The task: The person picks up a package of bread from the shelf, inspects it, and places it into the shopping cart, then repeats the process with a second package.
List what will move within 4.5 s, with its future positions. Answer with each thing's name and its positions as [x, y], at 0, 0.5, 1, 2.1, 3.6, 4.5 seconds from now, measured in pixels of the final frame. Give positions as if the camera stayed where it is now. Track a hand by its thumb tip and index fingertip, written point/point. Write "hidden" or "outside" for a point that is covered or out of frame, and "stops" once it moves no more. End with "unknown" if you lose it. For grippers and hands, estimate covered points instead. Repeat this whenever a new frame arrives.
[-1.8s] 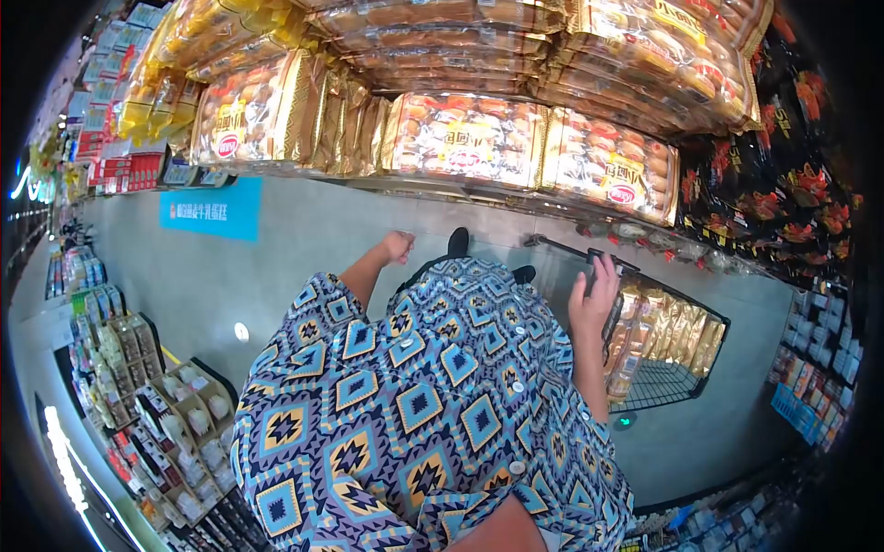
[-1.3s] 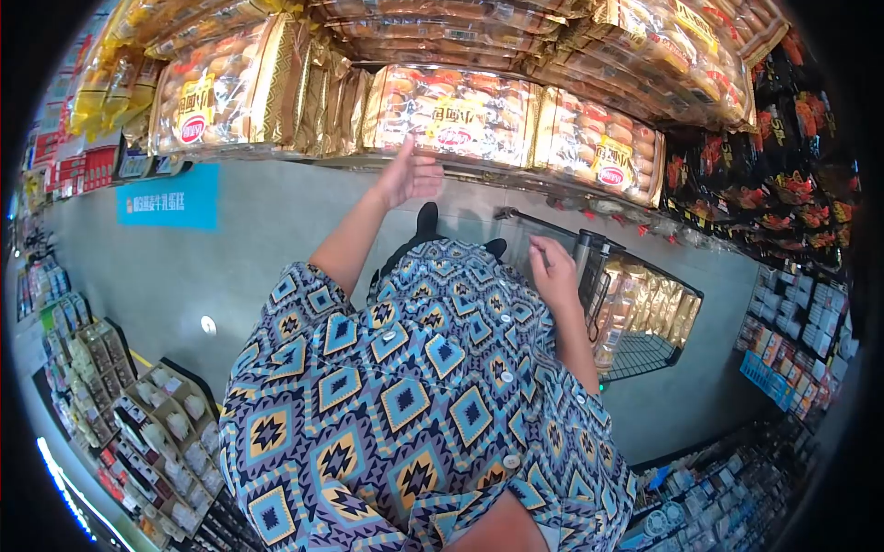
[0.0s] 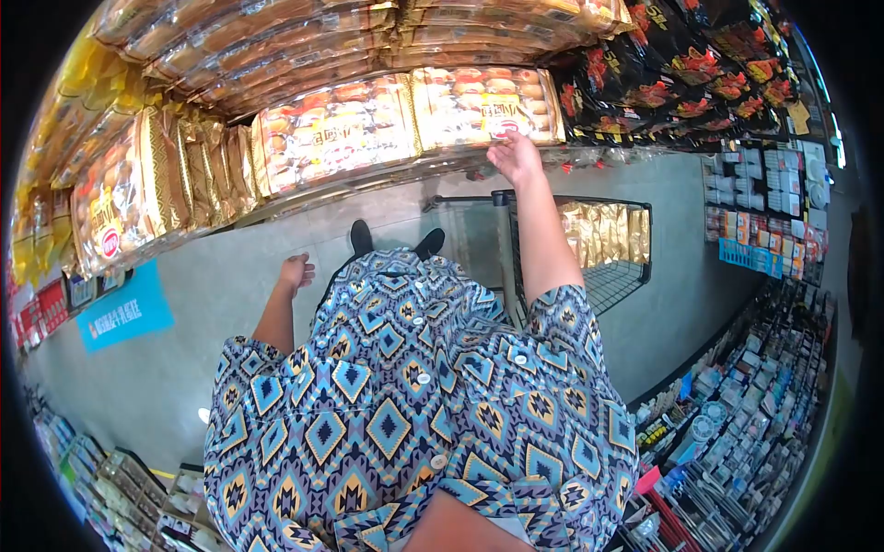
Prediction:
gold package of bread rolls: [486, 106] [488, 107] [498, 108] [464, 165] [405, 161] [635, 283]
left hand: [308, 253]/[309, 258] [314, 250]/[315, 254] [306, 248]/[309, 250] [344, 161]/[376, 165] [330, 164]/[338, 153] [381, 205]/[380, 215]
right hand: [507, 130]/[502, 134] [498, 126]/[495, 131] [516, 114]/[505, 119] [498, 175]/[487, 158] [425, 177]/[429, 148] [644, 307]/[642, 296]

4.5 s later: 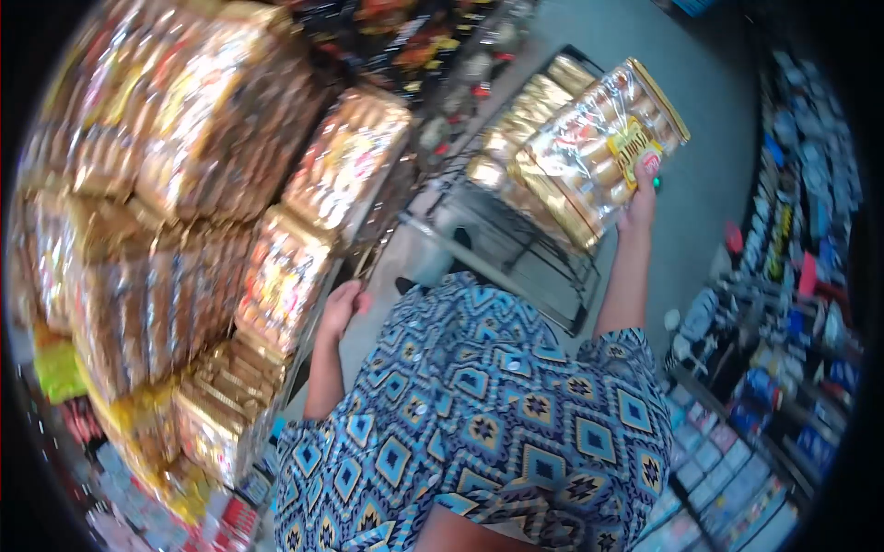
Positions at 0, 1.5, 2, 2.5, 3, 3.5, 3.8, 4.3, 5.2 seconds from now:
gold package of bread rolls: [601, 152] [597, 156] [596, 154] [579, 182] stops
left hand: [356, 283]/[365, 287] [358, 306]/[361, 312] [358, 309]/[360, 314] [357, 316]/[360, 318] [368, 345]/[374, 348] [358, 348]/[367, 348] [366, 358]/[375, 360] [353, 349]/[363, 351] [290, 309]/[301, 301]
right hand: [637, 161]/[630, 149] [602, 142]/[616, 147] [574, 154]/[603, 161] [457, 217]/[454, 202] [395, 251]/[380, 222] [399, 219]/[384, 195] [405, 210]/[392, 183] [346, 214]/[349, 188] [317, 225]/[328, 206]

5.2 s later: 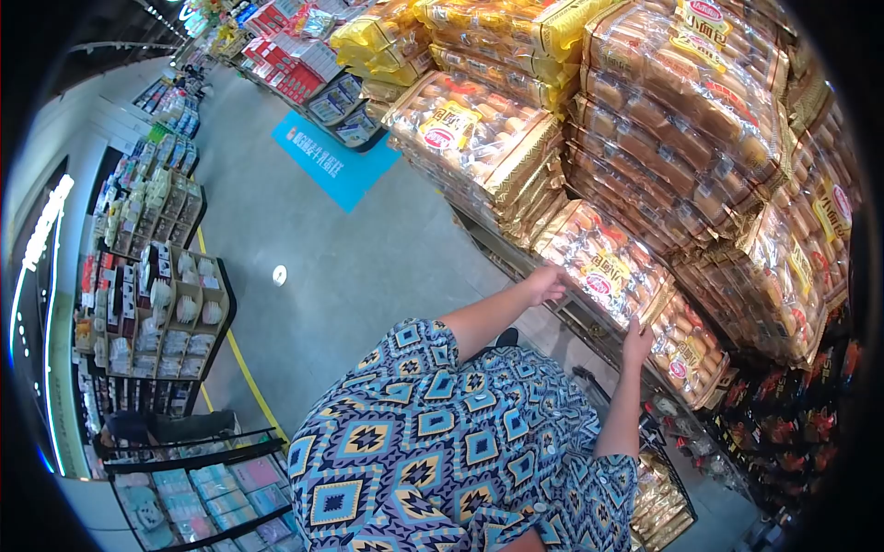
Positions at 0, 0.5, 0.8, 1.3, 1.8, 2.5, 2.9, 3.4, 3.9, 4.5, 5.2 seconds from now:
gold package of bread rolls: [604, 265] [603, 265] [603, 267] [604, 266] [605, 276] [607, 310] [613, 296] [608, 270] [604, 263] [615, 263] [618, 268]
left hand: [565, 268]/[566, 276] [562, 260]/[566, 272] [557, 256]/[559, 266] [566, 246]/[564, 260] [551, 245]/[559, 260] [557, 270]/[559, 266] [540, 250]/[555, 264] [538, 252]/[548, 265] [540, 250]/[550, 263] [545, 256]/[552, 266] [488, 300]/[481, 300]
right hand: [636, 317]/[643, 323] [634, 315]/[641, 320] [633, 324]/[639, 331] [651, 317]/[645, 319] [642, 327]/[642, 324] [647, 362]/[676, 342] [656, 347]/[670, 343] [648, 308]/[656, 303] [643, 303]/[650, 305] [619, 328]/[656, 315] [598, 412]/[606, 408]

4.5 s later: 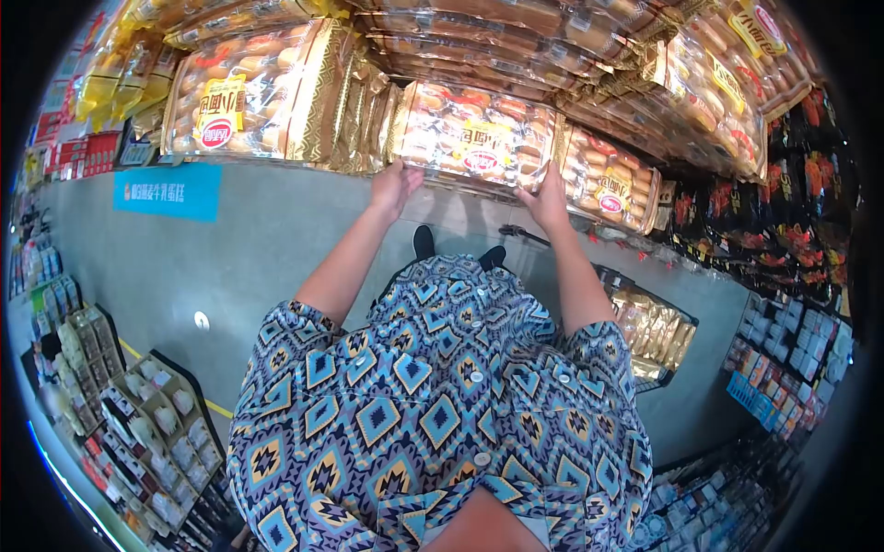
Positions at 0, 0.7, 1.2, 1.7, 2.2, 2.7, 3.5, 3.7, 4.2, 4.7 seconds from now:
gold package of bread rolls: [646, 370] [646, 370] [646, 370] [634, 364] [640, 384] [696, 437] [601, 328] [554, 303] [566, 213] [525, 194]
left hand: [399, 160]/[413, 164] [374, 228]/[368, 231] [453, 215]/[447, 217] [419, 210]/[412, 211] [429, 214]/[423, 214] [515, 192]/[513, 192] [569, 258]/[593, 185] [545, 293]/[601, 233] [546, 175]/[552, 124] [409, 127]/[461, 98]
right hand: [521, 193]/[557, 161] [545, 292]/[551, 282] [624, 328]/[626, 323] [629, 356]/[628, 375] [633, 376]/[631, 389] [689, 467]/[699, 469] [634, 365]/[667, 340] [596, 335]/[628, 294] [654, 298]/[708, 300] [595, 286]/[606, 253]

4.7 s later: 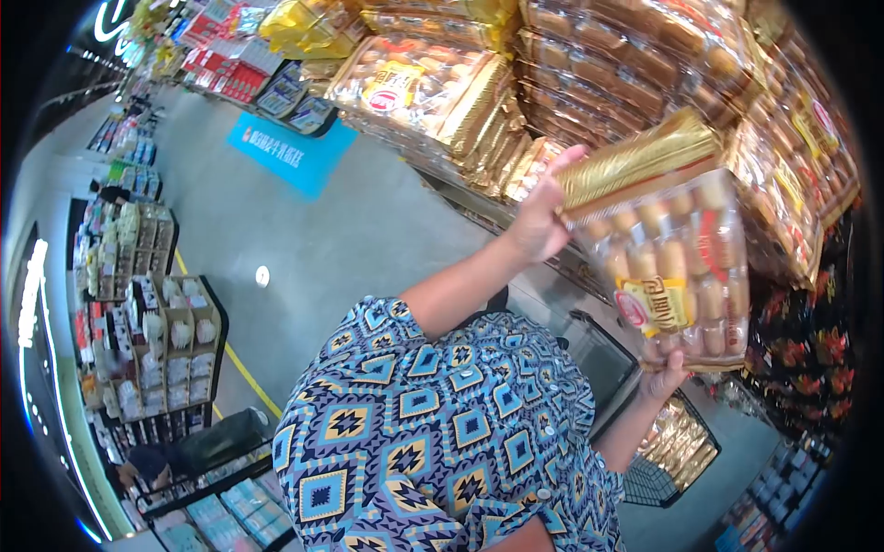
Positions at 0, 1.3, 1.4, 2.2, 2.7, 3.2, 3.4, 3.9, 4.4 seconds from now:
gold package of bread rolls: [660, 255] [620, 235] [620, 236] [622, 237] [630, 245] stops
gold package of bread rolls: [695, 464] [695, 464] [695, 464] [695, 464] [695, 464] [695, 464] [695, 464] [695, 464] [761, 433]
left hand: [558, 181]/[594, 164] [532, 215]/[542, 222] [533, 222]/[541, 230] [539, 223]/[549, 235] [540, 238]/[546, 250] [448, 290]/[443, 295] [501, 289]/[495, 289] [524, 290]/[516, 291] [526, 299]/[519, 296]
right hand: [673, 356]/[682, 327] [656, 272]/[669, 266] [659, 270]/[664, 266] [657, 279]/[656, 278] [690, 297]/[684, 294] [674, 398]/[670, 395] [650, 429]/[647, 427] [676, 418]/[672, 418] [716, 410]/[719, 413]

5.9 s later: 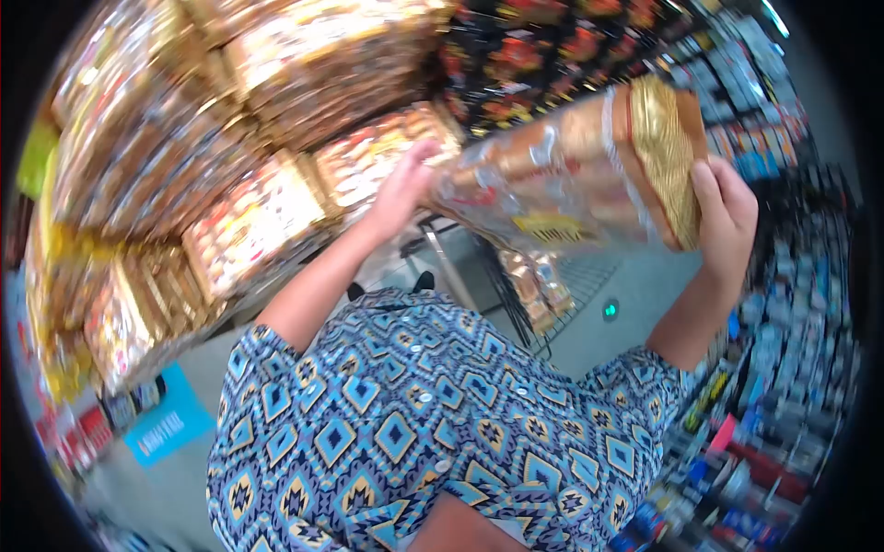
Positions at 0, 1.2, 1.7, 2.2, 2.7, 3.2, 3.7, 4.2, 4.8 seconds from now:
gold package of bread rolls: [573, 172] [404, 178] [498, 175] [406, 155] [397, 156] [396, 155] [399, 149] stops
left hand: [426, 169]/[431, 144] [353, 152]/[364, 134] [404, 239]/[428, 237] [359, 225]/[381, 220] [360, 214]/[370, 210] [352, 215]/[366, 217] [354, 212]/[378, 215] stops
right hand: [698, 167]/[685, 162] [458, 177]/[465, 148] [531, 212]/[545, 182] [430, 183]/[446, 161] [442, 167]/[437, 164] [467, 158]/[460, 163] [475, 142]/[469, 153] [487, 142]/[483, 158] [480, 143]/[477, 156]

